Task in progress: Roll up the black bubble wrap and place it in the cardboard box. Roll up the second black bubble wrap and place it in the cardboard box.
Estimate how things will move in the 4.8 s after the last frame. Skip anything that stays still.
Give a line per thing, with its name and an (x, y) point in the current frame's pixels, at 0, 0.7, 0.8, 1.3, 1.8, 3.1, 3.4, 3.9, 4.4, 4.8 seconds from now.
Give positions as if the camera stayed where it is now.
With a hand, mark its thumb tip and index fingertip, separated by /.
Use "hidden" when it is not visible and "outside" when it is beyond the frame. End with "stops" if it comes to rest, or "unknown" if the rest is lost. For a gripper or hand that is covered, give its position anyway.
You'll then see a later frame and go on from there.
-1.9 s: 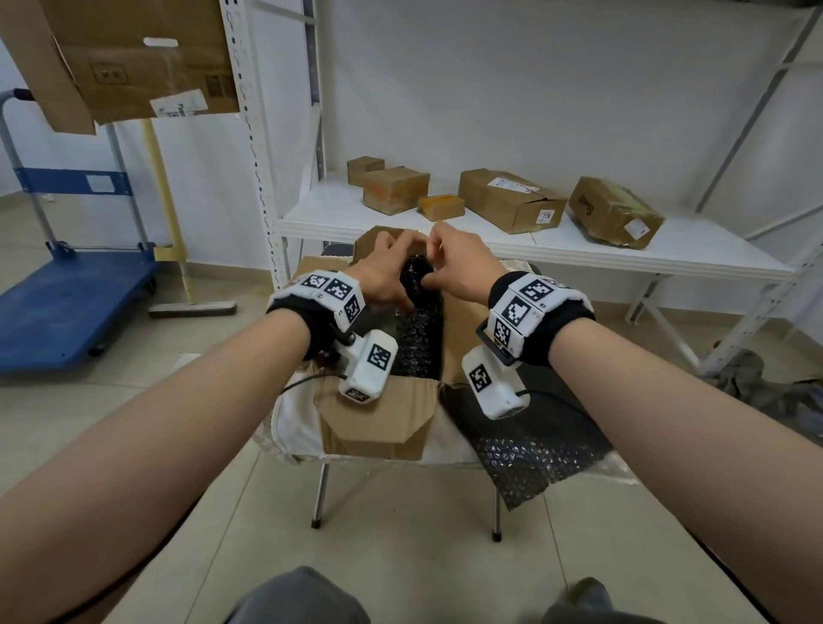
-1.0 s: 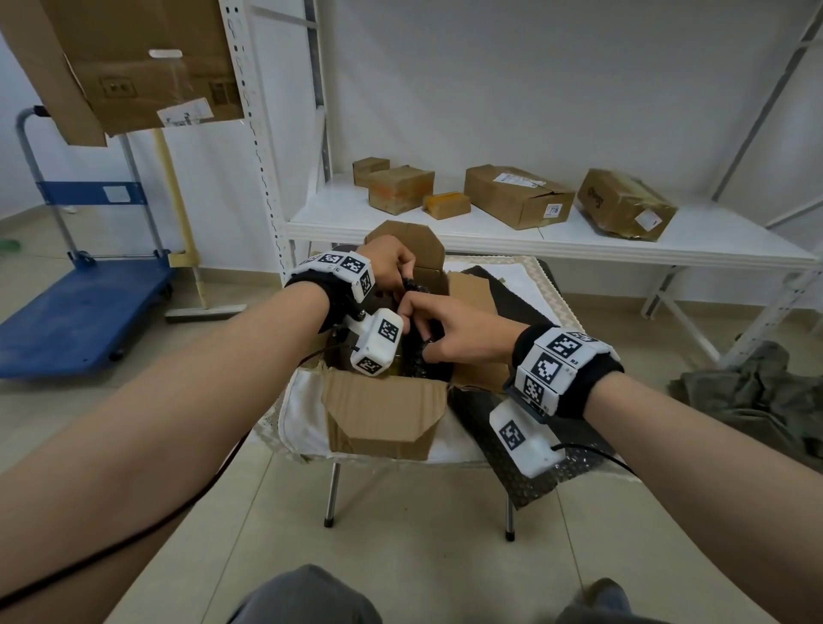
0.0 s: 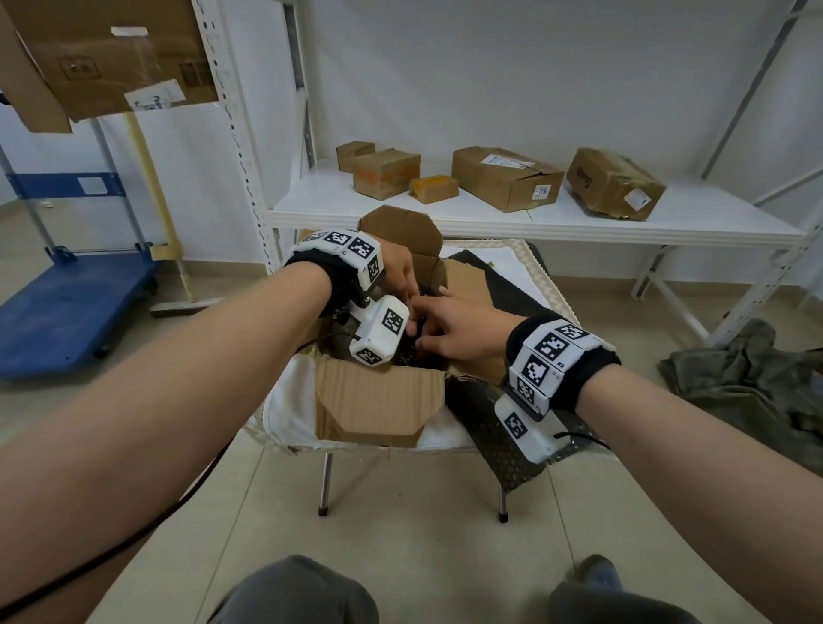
black bubble wrap: (411, 335) (407, 321) (407, 318) (401, 294) (403, 292) (391, 295) stops
black bubble wrap: (495, 392) (495, 392) (495, 392) (495, 392) (495, 392) (495, 392) (567, 373) (562, 341) (563, 356) (581, 384)
left hand: (403, 299)/(416, 309) (390, 314)/(393, 310) (388, 311)/(385, 310) (363, 296)/(390, 308) (363, 311)/(393, 313) (537, 356)/(520, 351) (547, 380)/(510, 362) (562, 394)/(550, 391) (551, 384)/(561, 402) (533, 391)/(540, 401)
right hand: (417, 341)/(414, 335) (422, 327)/(404, 279) (419, 328)/(402, 282) (402, 334)/(387, 336) (386, 339)/(383, 348) (574, 380)/(595, 383) (591, 394)/(595, 391) (621, 357)/(625, 341) (661, 378)/(666, 377) (725, 363)/(699, 369)

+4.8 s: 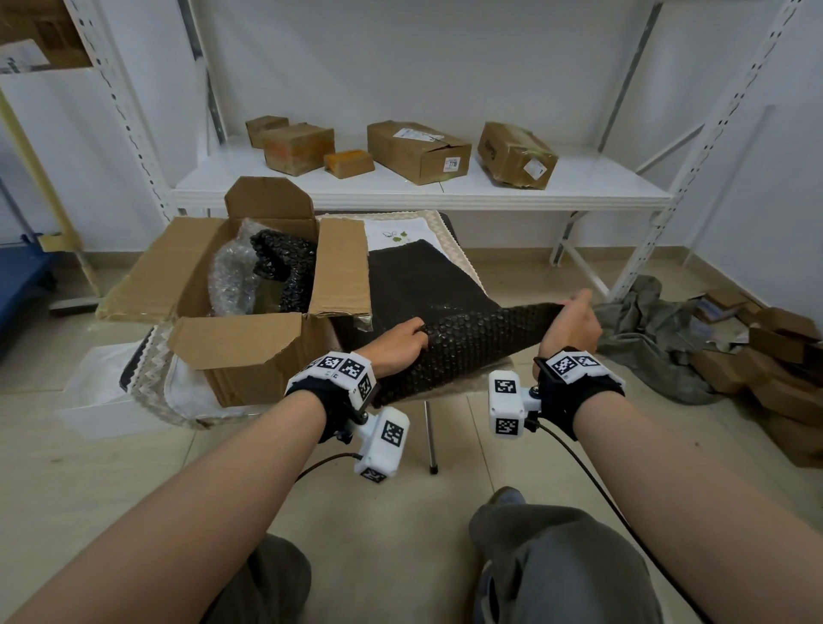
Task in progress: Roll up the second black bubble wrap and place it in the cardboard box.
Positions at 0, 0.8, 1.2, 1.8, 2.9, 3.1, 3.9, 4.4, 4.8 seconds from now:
black bubble wrap: (440, 319) (430, 317) (434, 316) (427, 302) (455, 312) (456, 317) (453, 318) (460, 304) (463, 310)
left hand: (423, 339)/(429, 347) (381, 335)/(373, 326) (378, 357)/(387, 333) (399, 343)/(405, 339) (425, 328)/(415, 323) (413, 323)/(405, 310) (435, 375)/(414, 345) (423, 318)/(432, 310) (441, 323)/(451, 326)
right hand: (576, 299)/(558, 307) (503, 325)/(516, 331) (500, 345)/(521, 333) (495, 303)/(528, 310) (485, 320)/(511, 334) (490, 335)/(516, 339) (489, 334)/(517, 335) (523, 308)/(506, 315) (497, 302)/(487, 323)

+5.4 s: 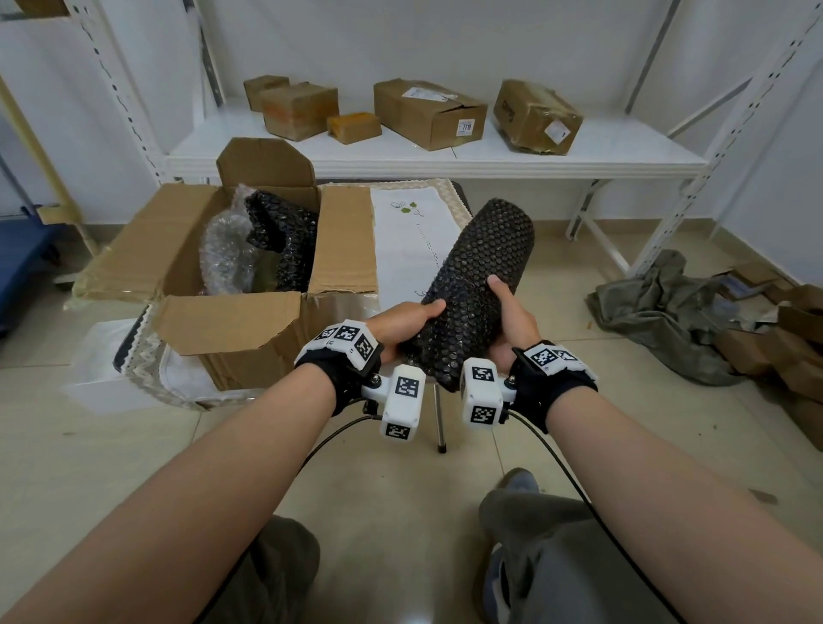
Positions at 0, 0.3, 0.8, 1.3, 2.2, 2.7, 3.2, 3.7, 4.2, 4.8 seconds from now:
black bubble wrap: (471, 291) (475, 292) (503, 286) (505, 242) (356, 141) (333, 114) (312, 171) (381, 162) (273, 122) (243, 151)
left hand: (445, 299)/(445, 324) (448, 321)/(433, 328) (467, 319)/(456, 284) (492, 282)/(465, 259) (306, 22)/(330, 60) (288, 19)/(305, 45) (246, 19)/(271, 61) (271, 214)/(278, 202) (189, 125)/(249, 188) (227, 191)/(237, 180)
right hand: (476, 280)/(478, 300) (479, 302)/(489, 298) (515, 290)/(516, 290) (520, 245)/(523, 238) (390, 49)/(396, 62) (327, 11)/(359, 14) (304, 107)/(342, 85) (393, 127)/(415, 117) (299, 150)/(322, 94) (252, 168)/(257, 127)

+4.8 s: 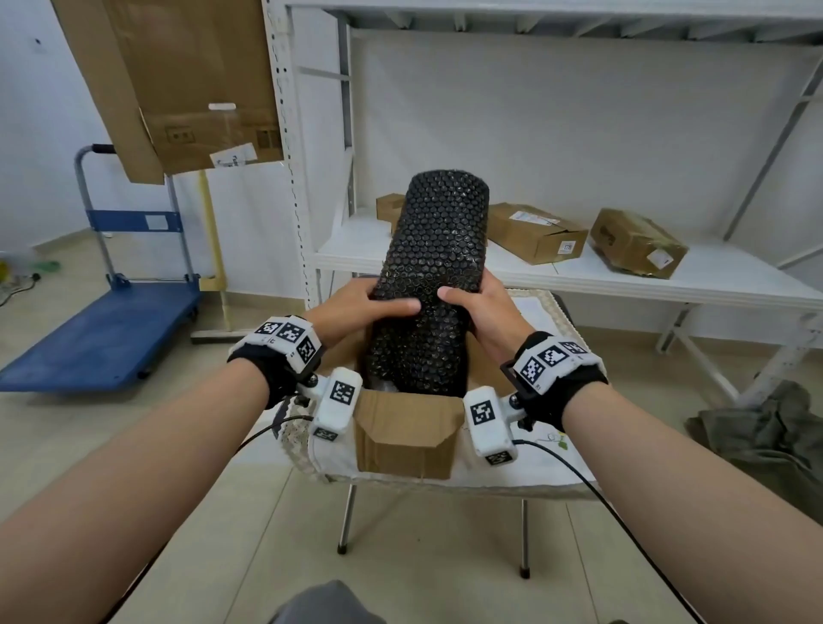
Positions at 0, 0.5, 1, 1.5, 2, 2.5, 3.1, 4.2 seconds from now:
black bubble wrap: (430, 280) (418, 266) (422, 228) (432, 234) (418, 285) (420, 313) (416, 332) (415, 355)
left hand: (419, 311)/(414, 298) (406, 211)/(379, 175) (404, 185)/(392, 162) (420, 203)/(418, 204) (406, 262)/(405, 250) (413, 293)/(411, 278) (407, 337)/(397, 315) (408, 356)/(410, 324)
right hand: (434, 293)/(442, 264) (432, 295)/(430, 282) (434, 318)/(427, 310) (428, 321)/(441, 287) (413, 324)/(421, 313) (425, 347)/(442, 318) (424, 341)/(436, 279) (425, 366)/(430, 315)

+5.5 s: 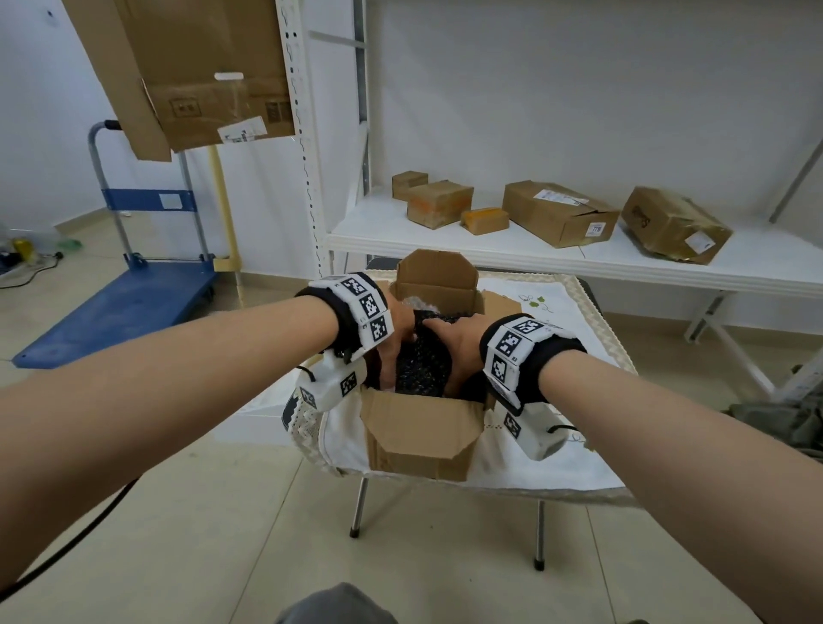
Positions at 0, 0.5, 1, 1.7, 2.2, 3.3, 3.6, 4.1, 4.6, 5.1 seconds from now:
black bubble wrap: (423, 360) (422, 363) (420, 354) (428, 330) (455, 330) (453, 350) (446, 346) stops
left hand: (397, 398)/(402, 350) (384, 383)/(385, 357) (385, 389)/(401, 336) (392, 385)/(407, 334) (392, 382)/(436, 308) (428, 357)/(428, 318) (428, 323)/(430, 307) (465, 304)/(435, 306) (397, 376)/(425, 319) (400, 366)/(425, 304)
right hand: (435, 400)/(425, 327) (458, 376)/(447, 333) (453, 381)/(446, 359) (445, 387)/(452, 320) (443, 384)/(451, 324) (437, 334)/(437, 312) (428, 465)/(393, 374) (445, 358)/(453, 336) (441, 382)/(453, 355) (478, 333)/(510, 292)

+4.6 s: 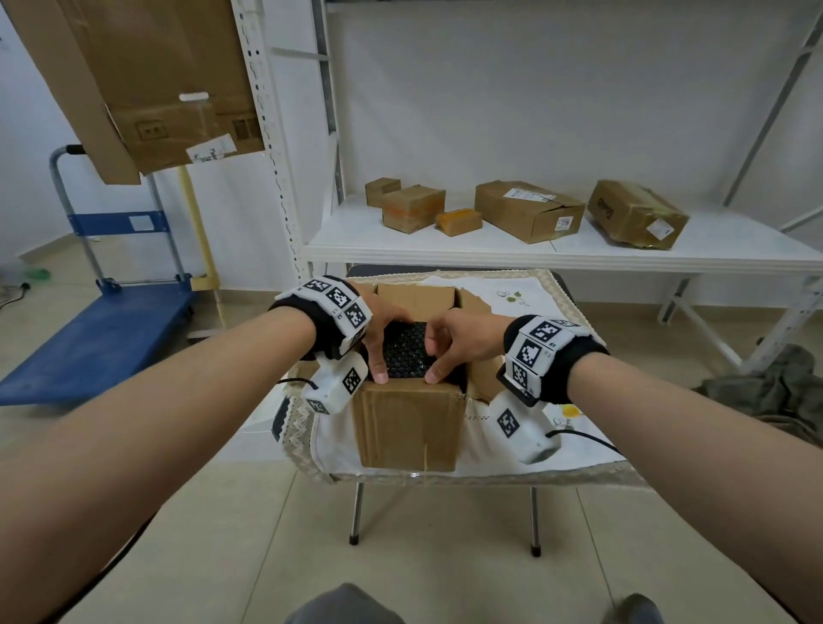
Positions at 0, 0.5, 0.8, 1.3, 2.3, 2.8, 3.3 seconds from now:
cardboard box with flaps: (411, 380) (412, 374) (477, 367) (526, 400) (524, 399) (519, 397) (494, 380)
left hand: (381, 379)/(405, 322) (383, 369)/(404, 308) (447, 368)/(462, 294) (495, 400)/(496, 321) (498, 325)/(474, 286) (504, 375)/(456, 317) (488, 354)/(442, 303)
right hand: (423, 381)/(433, 354) (455, 331)/(483, 289) (525, 318)/(545, 283) (599, 327)/(621, 318) (530, 383)/(522, 326) (528, 382)/(570, 313) (499, 356)/(542, 302)

